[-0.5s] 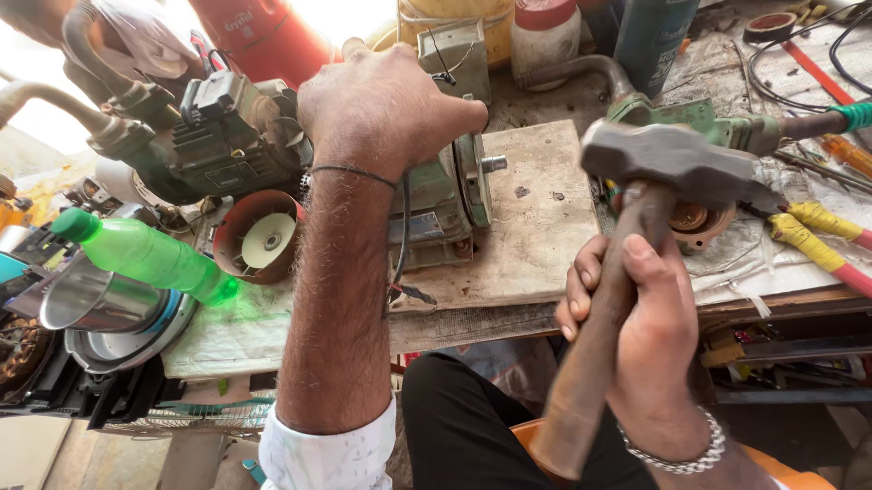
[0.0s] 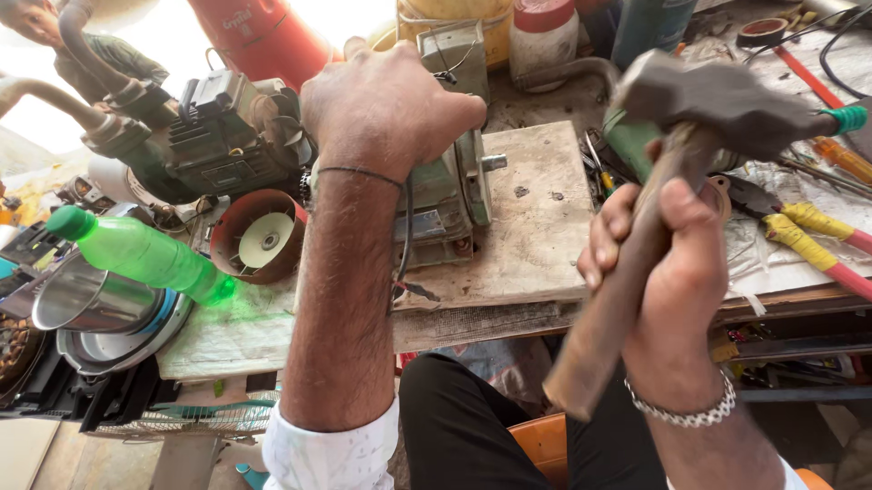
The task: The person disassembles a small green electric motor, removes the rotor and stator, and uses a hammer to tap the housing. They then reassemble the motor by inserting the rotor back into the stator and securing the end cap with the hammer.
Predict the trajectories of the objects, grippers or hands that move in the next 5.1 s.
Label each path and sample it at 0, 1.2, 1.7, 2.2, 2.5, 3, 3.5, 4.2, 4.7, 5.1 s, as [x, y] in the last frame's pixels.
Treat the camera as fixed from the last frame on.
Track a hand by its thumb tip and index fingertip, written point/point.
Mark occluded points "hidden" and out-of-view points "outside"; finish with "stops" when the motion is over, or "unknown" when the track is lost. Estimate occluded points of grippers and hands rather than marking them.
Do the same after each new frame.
wooden-handled hammer: [662, 211] [560, 281] [565, 258] [684, 221] [597, 251] [572, 252] [560, 229] [574, 239] [583, 284] [619, 230]
left hand: [452, 114]/[398, 92] [454, 114]/[403, 36] [455, 107]/[410, 45] [461, 111]/[410, 55] [462, 107]/[409, 61] [463, 106]/[410, 68] [470, 78]/[414, 68] [464, 116]/[407, 73] [463, 107]/[407, 81] [468, 94]/[405, 78]
right hand: [662, 192]/[624, 200] [569, 242]/[558, 252] [575, 236]/[551, 240] [700, 208]/[657, 160] [602, 232]/[565, 202] [568, 232]/[536, 215] [566, 195]/[551, 226] [567, 192]/[549, 199] [574, 261]/[554, 269] [615, 218]/[596, 193]

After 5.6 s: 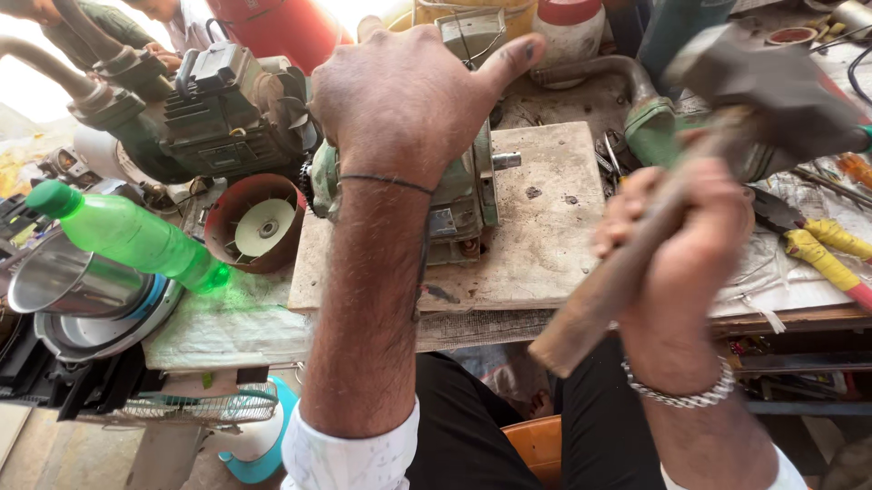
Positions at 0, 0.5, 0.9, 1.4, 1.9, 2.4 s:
wooden-handled hammer: [674, 197] [641, 195] [616, 227] [625, 266] [589, 283] [692, 215]
left hand: [538, 48]/[417, 56] [471, 104]/[413, 71] [469, 90]/[411, 63] [472, 92]/[412, 58] [462, 90]/[410, 62] [482, 75]/[409, 63]
right hand: [686, 173]/[657, 164] [651, 163]/[629, 153] [625, 178]/[599, 179] [642, 222]/[618, 232] [591, 248]/[570, 242] [651, 207]/[683, 157]

